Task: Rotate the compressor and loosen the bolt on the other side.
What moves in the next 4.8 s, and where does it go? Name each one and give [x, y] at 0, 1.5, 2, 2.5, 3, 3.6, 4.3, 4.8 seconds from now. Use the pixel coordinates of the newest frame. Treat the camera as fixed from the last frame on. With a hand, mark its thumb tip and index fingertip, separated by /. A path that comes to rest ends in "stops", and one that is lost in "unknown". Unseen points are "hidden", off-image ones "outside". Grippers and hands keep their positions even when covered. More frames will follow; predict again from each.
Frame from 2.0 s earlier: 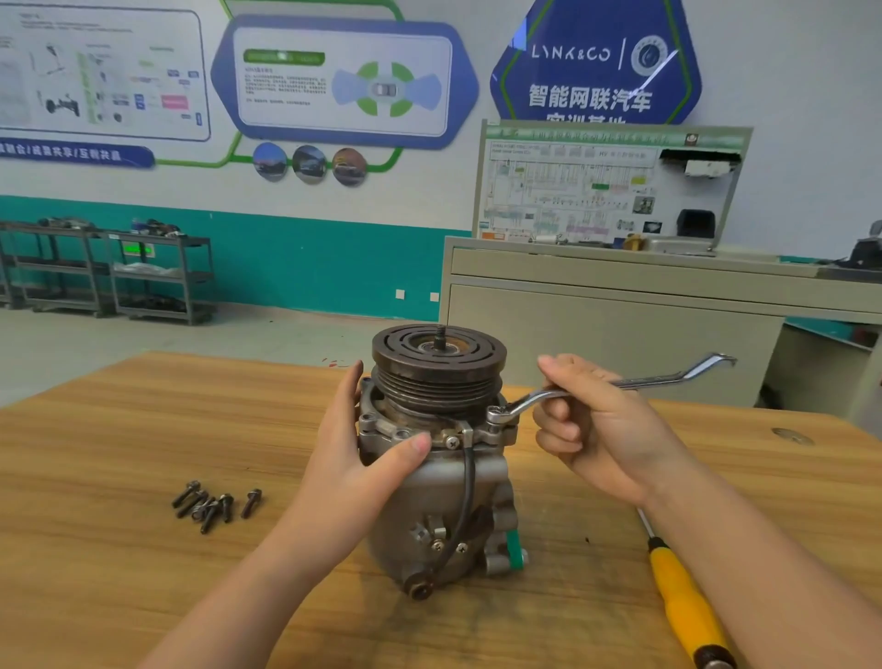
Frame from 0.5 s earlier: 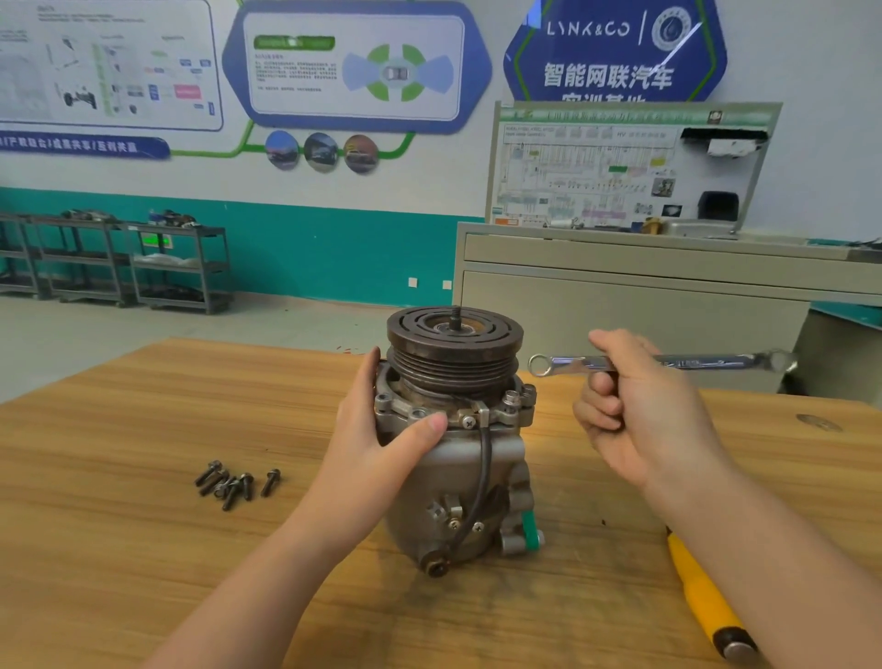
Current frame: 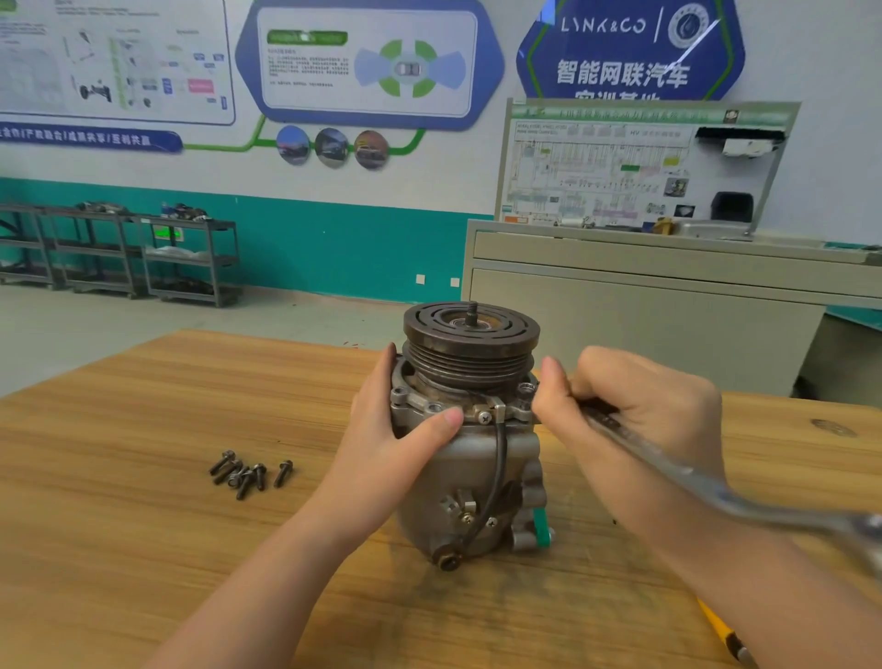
silver offset ring wrench: [655, 459] [655, 492] [653, 375] [632, 370] [705, 363] [649, 392] [638, 365] [662, 385]
small dark hex bolt: [526, 392] hidden [489, 396] stops
left hand: [463, 413]/[410, 327] [461, 414]/[403, 327] [450, 398]/[424, 310] [502, 416]/[498, 386] [518, 409]/[489, 403] [509, 406]/[488, 395] [503, 414]/[487, 400] [502, 415]/[490, 402]
right hand: [553, 353]/[597, 426] [536, 361]/[587, 425] [544, 352]/[575, 375] [551, 339]/[557, 363] [599, 309]/[627, 359] [534, 326]/[559, 395] [534, 350]/[560, 366] [556, 320]/[585, 394]

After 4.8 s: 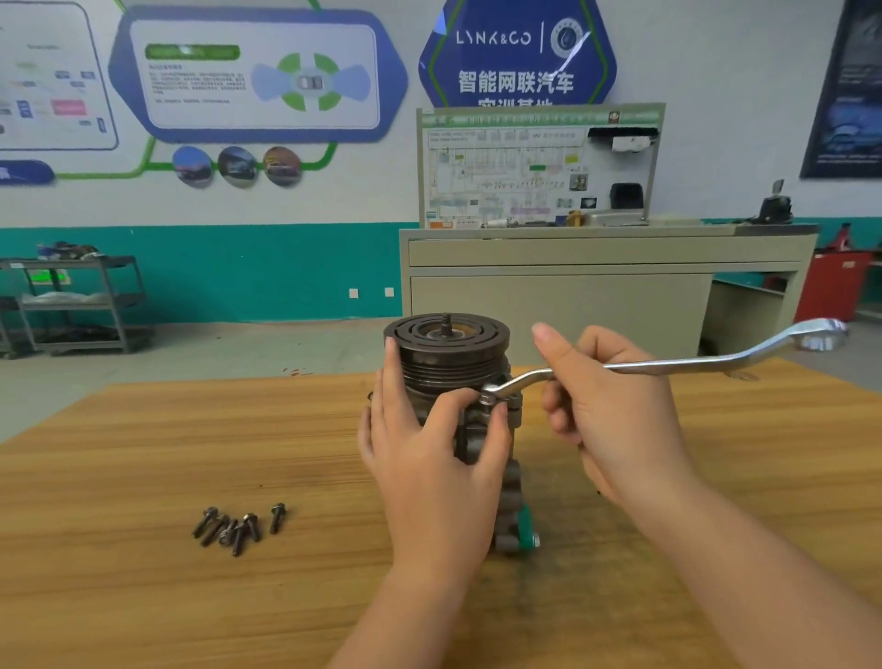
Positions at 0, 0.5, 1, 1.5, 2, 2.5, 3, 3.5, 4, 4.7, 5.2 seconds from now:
metal AC compressor with pulley: [464, 433] [463, 437] [463, 421] [461, 432] [453, 435] [453, 434] [469, 438] [474, 436] [463, 413] [472, 417] [465, 410]
silver offset ring wrench: [641, 367] [629, 462] [600, 339] [650, 347] [593, 448] [599, 347] [669, 368] [649, 386] [556, 438] [634, 371] [686, 343]
small dark hex bolt: [489, 397] [488, 397] [488, 393] [491, 395] [489, 398] [487, 400] [516, 395] hidden hidden [528, 390] [531, 393]
left hand: [501, 417]/[486, 406] [502, 411]/[486, 405] [511, 399]/[511, 405] [520, 417]/[443, 380] [511, 424]/[389, 363] [521, 440]/[414, 369] [547, 457]/[454, 385] [542, 461]/[457, 391] [519, 408]/[505, 354] [539, 435]/[520, 381] [534, 437]/[513, 385]
right hand: [540, 324]/[579, 385] [506, 364]/[535, 417] [523, 336]/[538, 356] [520, 309]/[566, 371] [491, 368]/[528, 421] [537, 317]/[556, 344] [565, 332]/[593, 377] [538, 346]/[594, 390] [488, 346]/[549, 412] [634, 341]/[593, 360] [657, 297]/[613, 333]

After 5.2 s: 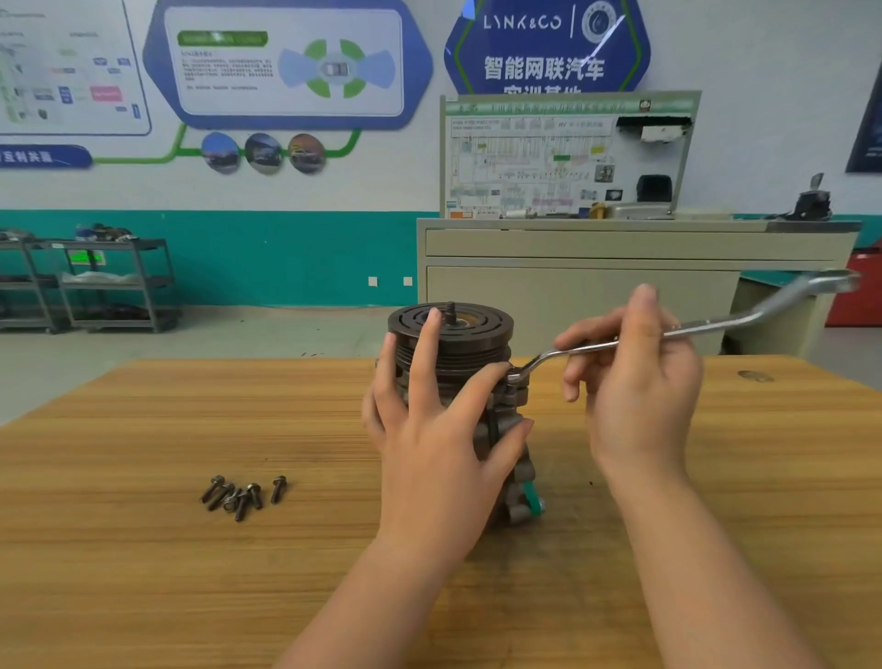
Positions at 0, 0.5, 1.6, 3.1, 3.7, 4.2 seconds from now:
metal AC compressor with pulley: [455, 395] [454, 395] [462, 424] [463, 425] [449, 405] [454, 424]
silver offset ring wrench: [668, 335] [669, 407] [494, 332] [624, 324] [457, 415] [602, 335]
left hand: [521, 423]/[503, 372] [521, 425]/[508, 373] [441, 386]/[370, 345] [442, 387]/[380, 353] [495, 419]/[401, 349] [497, 407]/[387, 344]
right hand: [643, 289]/[596, 323] [667, 330]/[587, 365] [500, 347]/[497, 338] [619, 302]/[588, 315] [459, 373]/[468, 381] [612, 316]/[582, 318]

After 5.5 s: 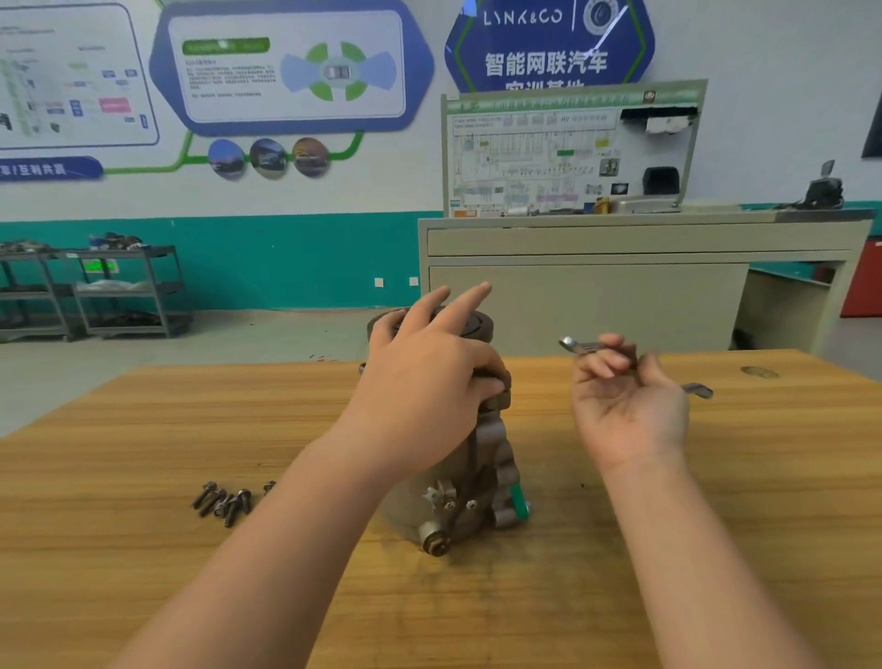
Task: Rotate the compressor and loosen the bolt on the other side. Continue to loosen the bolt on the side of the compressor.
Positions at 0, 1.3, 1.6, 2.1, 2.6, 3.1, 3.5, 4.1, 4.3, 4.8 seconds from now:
metal AC compressor with pulley: [452, 462] [438, 428] [438, 428] [449, 426] [451, 428] [452, 428] [452, 428] [448, 428] [438, 423] [462, 428]
silver offset ring wrench: [631, 361] [632, 358] [638, 349] [594, 344] [657, 343] [561, 421] [576, 353] [632, 361] [513, 428] [601, 435]
small dark hex bolt: [499, 382] [267, 489] stops
left hand: [499, 369]/[510, 367] [270, 460]/[270, 443] [468, 437]/[349, 350] [480, 443]/[392, 337] [490, 448]/[381, 351] [500, 449]/[387, 353] [500, 456]/[393, 350] [487, 445]/[383, 345] [474, 450]/[380, 344] [497, 447]/[509, 378]
right hand: [638, 346]/[623, 339] [590, 334]/[600, 329] [584, 327]/[592, 329] [549, 346]/[563, 335] [646, 315]/[632, 330] [516, 376]/[491, 382] [581, 334]/[561, 340] [575, 334]/[546, 354] [476, 378]/[470, 389] [538, 378]/[503, 372]

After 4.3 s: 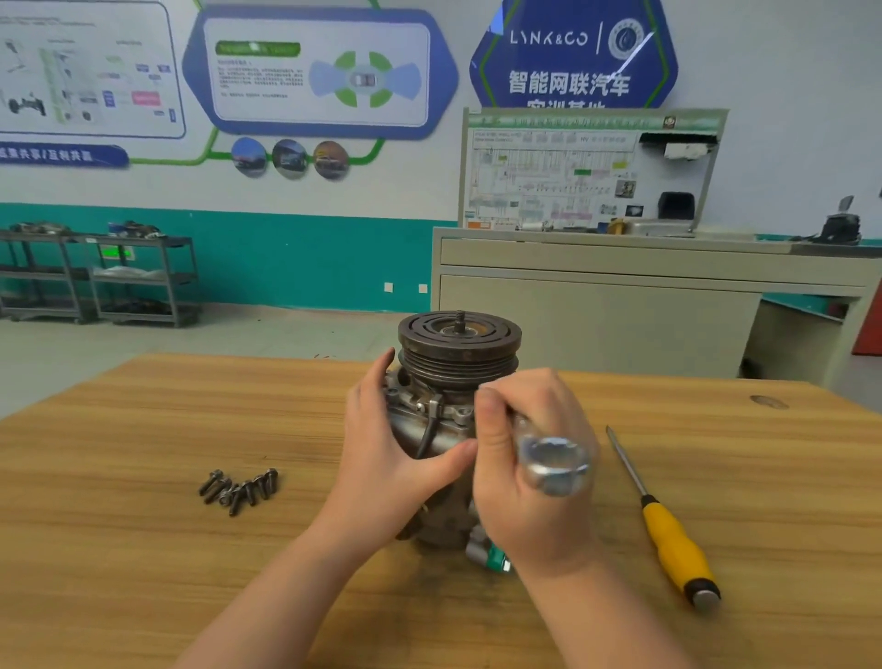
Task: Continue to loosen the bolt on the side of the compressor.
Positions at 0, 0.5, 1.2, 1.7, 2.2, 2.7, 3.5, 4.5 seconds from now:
metal AC compressor with pulley: [451, 426] [475, 433] [476, 435] [471, 438] stops
silver offset ring wrench: [531, 435] [619, 447] [631, 398] [608, 346] [651, 359] [590, 409] [571, 483] [664, 399]
left hand: [487, 455]/[398, 345] [509, 454]/[526, 386] [489, 440]/[514, 387] [479, 446]/[507, 383] [481, 451]/[488, 370] [499, 444]/[514, 375] [491, 435]/[500, 388] [478, 446]/[482, 364]
right hand: [497, 382]/[489, 393] [560, 386]/[523, 379] [565, 357]/[578, 369] [594, 333]/[574, 344] [618, 336]/[597, 342] [533, 366]/[508, 380] [532, 404]/[530, 386] [592, 346]/[623, 401]

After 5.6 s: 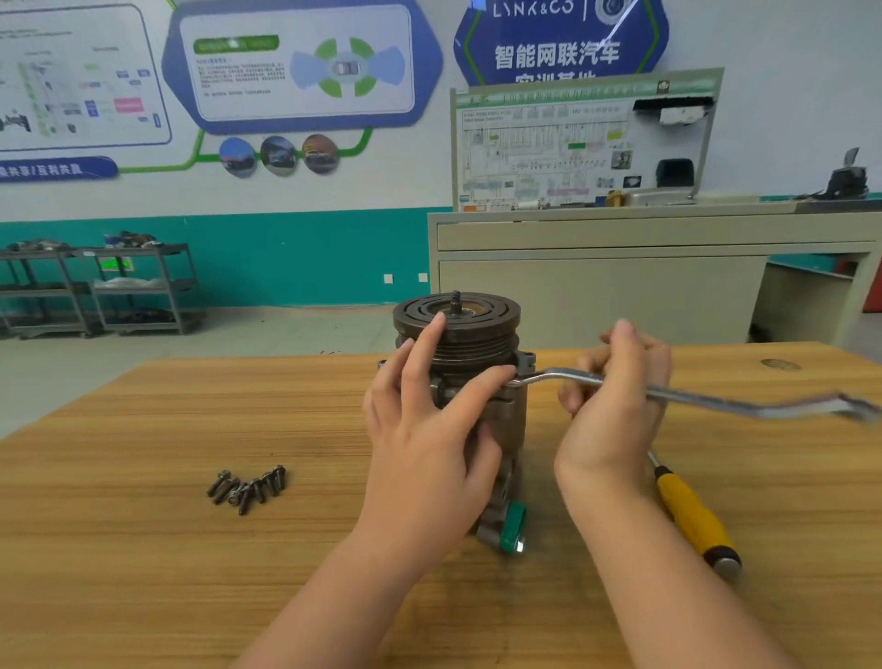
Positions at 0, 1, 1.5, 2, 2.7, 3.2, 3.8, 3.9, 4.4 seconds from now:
metal AC compressor with pulley: [478, 422] [474, 417] [473, 416] [468, 425] [478, 418] [458, 416] [454, 414] [456, 418] [463, 456]
silver offset ring wrench: [661, 395] [675, 353] [633, 381] [527, 404] [564, 338] [649, 296] [674, 361] [665, 376] [746, 392]
left hand: [485, 427]/[506, 371] [484, 434]/[487, 346] [484, 431]/[489, 349] [491, 419]/[501, 368] [482, 431]/[512, 366] [495, 433]/[458, 331] [491, 430]/[387, 336] [490, 429]/[385, 339] [512, 472]/[375, 362]
right hand: [618, 322]/[603, 339] [670, 325]/[631, 327] [560, 337]/[534, 343] [472, 366]/[478, 366] [577, 314]/[547, 329] [627, 261]/[629, 299] [558, 360]/[586, 365] [545, 373]/[569, 376] [577, 364]/[596, 395]

